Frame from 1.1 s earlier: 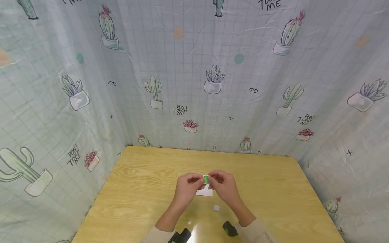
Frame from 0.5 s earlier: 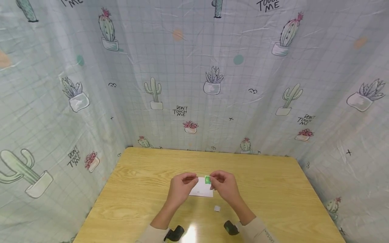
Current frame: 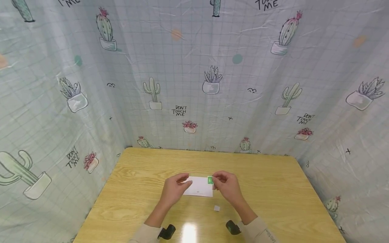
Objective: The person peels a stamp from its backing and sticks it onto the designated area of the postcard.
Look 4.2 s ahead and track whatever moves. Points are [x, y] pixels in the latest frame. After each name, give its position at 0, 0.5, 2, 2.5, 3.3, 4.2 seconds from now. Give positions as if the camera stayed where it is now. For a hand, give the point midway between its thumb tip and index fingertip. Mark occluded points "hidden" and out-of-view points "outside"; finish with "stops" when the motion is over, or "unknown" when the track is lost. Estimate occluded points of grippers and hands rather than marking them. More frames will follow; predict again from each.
left hand: [190, 179] [183, 181] [182, 183] [184, 186] stops

